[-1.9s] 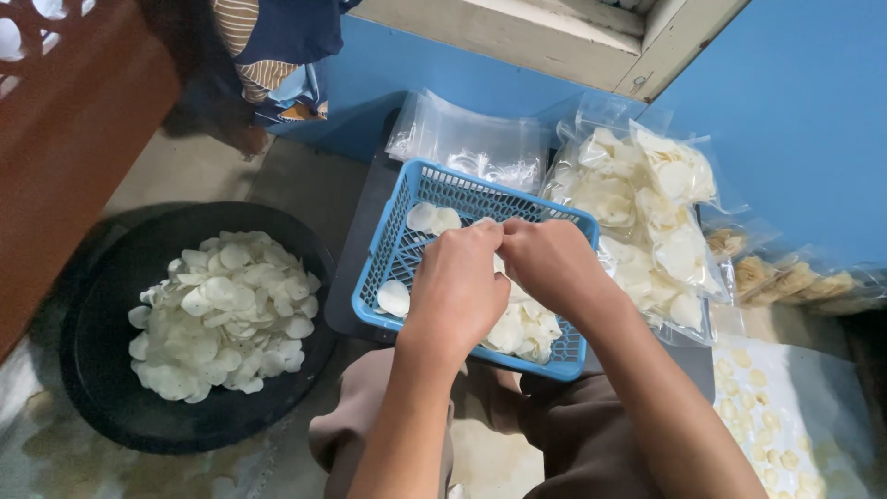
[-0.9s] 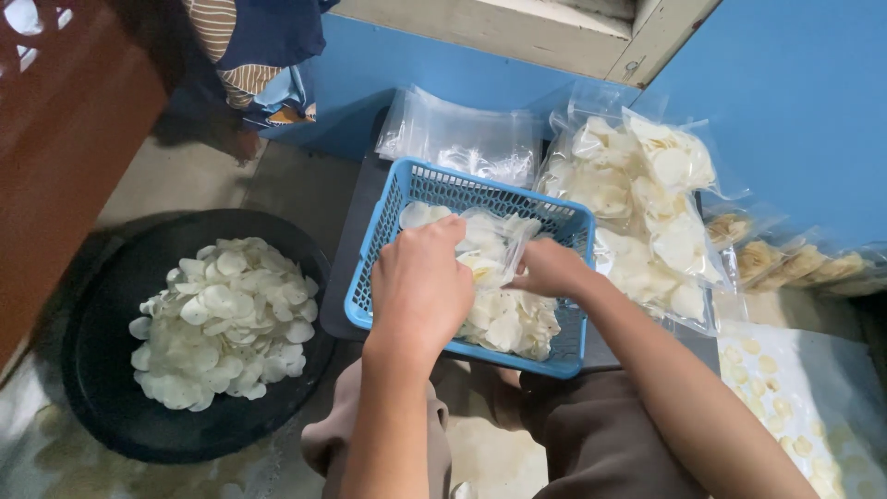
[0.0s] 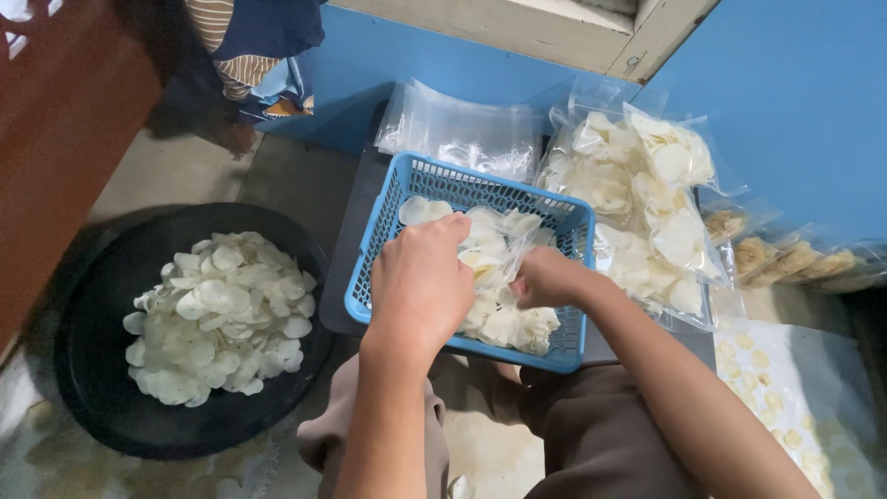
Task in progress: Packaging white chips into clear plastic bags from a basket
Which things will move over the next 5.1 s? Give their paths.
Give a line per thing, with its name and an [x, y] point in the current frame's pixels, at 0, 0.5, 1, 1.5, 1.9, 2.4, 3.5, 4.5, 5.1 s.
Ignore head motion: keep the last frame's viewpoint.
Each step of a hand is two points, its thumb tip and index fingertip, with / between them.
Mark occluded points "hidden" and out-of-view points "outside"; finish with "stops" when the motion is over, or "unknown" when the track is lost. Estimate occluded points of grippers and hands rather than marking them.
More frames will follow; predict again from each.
small bunch of white chips: hidden hidden [537, 279] [514, 231] [479, 224] hidden hidden hidden hidden
left hand: [451, 266]/[466, 227] [453, 268]/[465, 230] [456, 267]/[466, 228] [462, 273]/[475, 231] [462, 275]/[476, 230] [457, 266]/[467, 227] [461, 274]/[471, 234] [468, 281]/[477, 240] [465, 282]/[474, 242]
right hand: [526, 303]/[528, 296] [496, 340]/[509, 311] [539, 284]/[534, 279] [530, 235]/[509, 232] [490, 245]/[492, 240] [503, 205]/[503, 207] [522, 279]/[527, 258] [488, 257]/[485, 268] [476, 261]/[491, 262]

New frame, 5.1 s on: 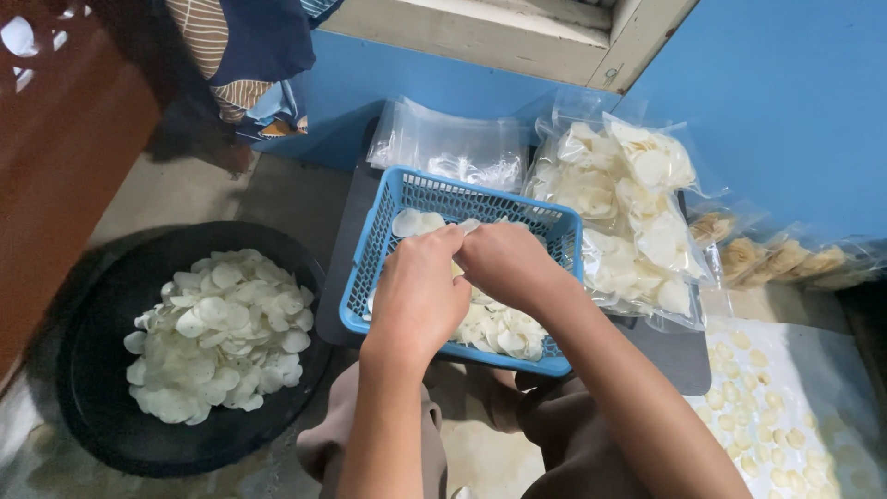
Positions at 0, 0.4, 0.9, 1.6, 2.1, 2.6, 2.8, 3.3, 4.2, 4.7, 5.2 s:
left hand: [455, 285]/[463, 247] [444, 272]/[444, 230] [434, 272]/[436, 230] [439, 277]/[444, 236] [446, 281]/[448, 240] [442, 282]/[447, 241] [444, 284]/[448, 242] [448, 279]/[453, 236] [462, 287]/[463, 240] [460, 288]/[464, 240] [442, 274]/[445, 232]
right hand: [469, 266]/[483, 267] [526, 182]/[523, 187] [473, 304]/[482, 292] [526, 275]/[525, 273] [475, 302]/[494, 284] [490, 300]/[501, 294] [499, 293]/[508, 293] [547, 224]/[550, 207] [478, 264]/[487, 279] [455, 260]/[463, 269] [493, 223]/[486, 227]

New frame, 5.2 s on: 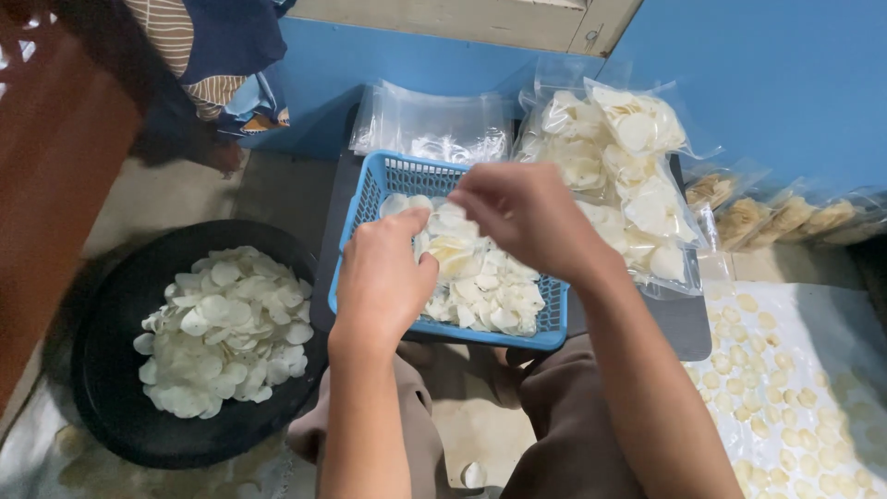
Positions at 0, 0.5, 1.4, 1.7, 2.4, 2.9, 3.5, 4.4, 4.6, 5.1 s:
clear plastic bag of chips: [449, 247] [444, 239] [427, 182] [434, 192] [456, 245] [448, 248] [464, 244] [516, 190] [530, 190] [500, 261]
small bunch of white chips: hidden hidden hidden hidden [471, 243] [443, 244] hidden hidden hidden hidden
left hand: [418, 257]/[420, 215] [410, 251]/[415, 214] [385, 211]/[387, 153] [388, 213]/[395, 159] [427, 249]/[447, 214] [438, 257]/[454, 225] [420, 235]/[445, 199] [517, 257]/[488, 133] [488, 223]/[513, 174] [510, 221]/[517, 200]
right hand: [462, 201]/[456, 206] [456, 287]/[481, 279] [415, 293]/[424, 298] [414, 282]/[423, 293] [495, 239]/[486, 240] [462, 261]/[473, 261] [463, 235]/[461, 204] [581, 178]/[562, 195] [591, 173]/[576, 193] [736, 178]/[703, 147]

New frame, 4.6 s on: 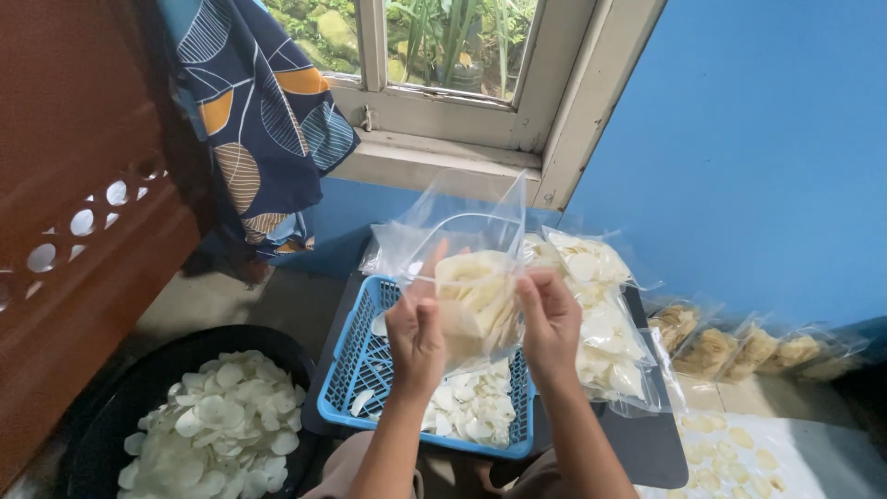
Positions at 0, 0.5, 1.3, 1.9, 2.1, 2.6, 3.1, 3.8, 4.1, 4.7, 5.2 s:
clear plastic bag of chips: [471, 284] [452, 334] [435, 375] [441, 372] [444, 343] [437, 317] [437, 319] [442, 323] [454, 325] [452, 325] [435, 329]
left hand: [430, 299]/[458, 273] [456, 304]/[467, 292] [476, 336]/[469, 350] [475, 336]/[470, 350] [470, 329]/[469, 300] [419, 306]/[417, 287] [417, 330]/[417, 329] [415, 327]/[425, 315] [433, 325]/[442, 312] [426, 325]/[440, 308] [420, 328]/[428, 312]
right hand: [520, 275]/[511, 289] [597, 276]/[582, 258] [502, 390]/[493, 346] [492, 392]/[485, 366] [498, 360]/[492, 342] [441, 352]/[455, 338] [488, 322]/[485, 314] [503, 339]/[510, 335] [501, 337]/[504, 334] [491, 294]/[488, 278] [448, 323]/[443, 324]

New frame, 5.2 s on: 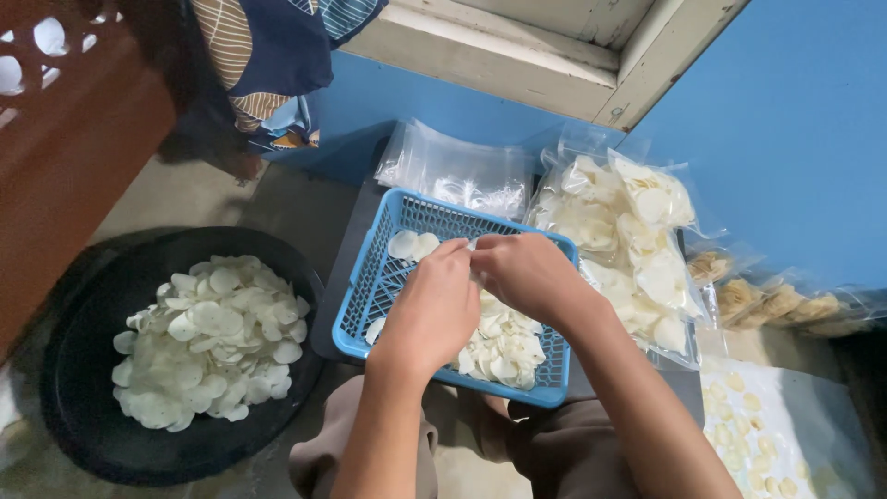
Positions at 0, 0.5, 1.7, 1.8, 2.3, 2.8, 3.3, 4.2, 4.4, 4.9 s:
left hand: [463, 282]/[470, 260] [462, 278]/[473, 260] [468, 282]/[475, 267] [469, 282]/[476, 267] [468, 280]/[477, 269] [462, 276]/[470, 263] [455, 275]/[471, 260] [434, 269]/[449, 253] [436, 268]/[449, 251] [443, 270]/[460, 253]
right hand: [489, 273]/[483, 274] [480, 302]/[472, 288] [497, 294]/[498, 302] [489, 294]/[493, 303] [490, 296]/[500, 310] [535, 217]/[533, 233] [507, 296]/[517, 300] [501, 303]/[502, 299] [486, 294]/[486, 296] [485, 304]/[497, 294]

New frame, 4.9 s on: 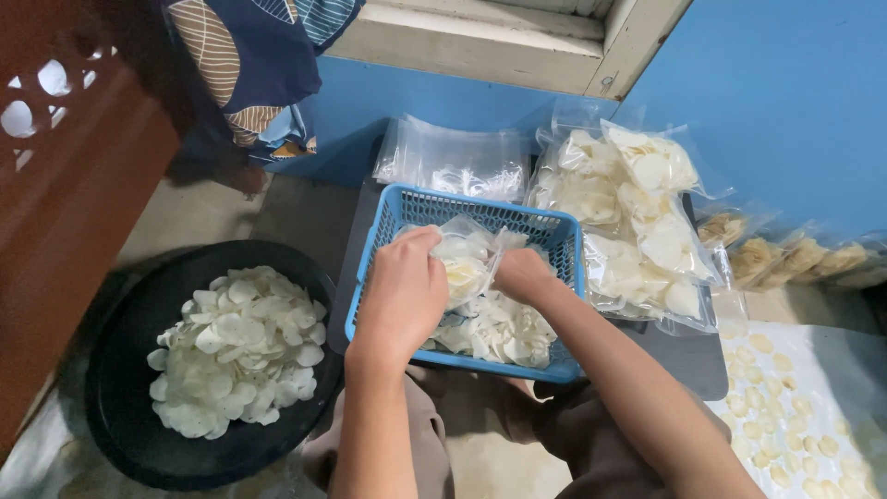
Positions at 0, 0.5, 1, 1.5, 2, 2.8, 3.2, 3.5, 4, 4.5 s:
clear plastic bag of chips: [464, 261] [468, 259] [483, 266] [477, 266] [480, 267] [472, 264] [483, 258] [485, 260] [486, 259] [483, 270]
small bunch of white chips: hidden [505, 244] [480, 254] hidden hidden hidden hidden hidden hidden hidden
left hand: [426, 253]/[444, 235] [429, 256]/[446, 238] [459, 260]/[470, 236] [464, 259]/[476, 238] [469, 261]/[485, 244] [459, 261]/[470, 239] [442, 264]/[454, 247] [447, 266]/[458, 249] [452, 266]/[459, 250] [461, 272]/[473, 259]
right hand: [490, 286]/[502, 276] [513, 257]/[509, 246] [504, 259]/[493, 262] [490, 278]/[485, 281] [491, 274]/[496, 281] [483, 256]/[490, 262] [506, 209]/[513, 225] [516, 283]/[504, 269] [525, 255]/[529, 246] [492, 269]/[510, 278]

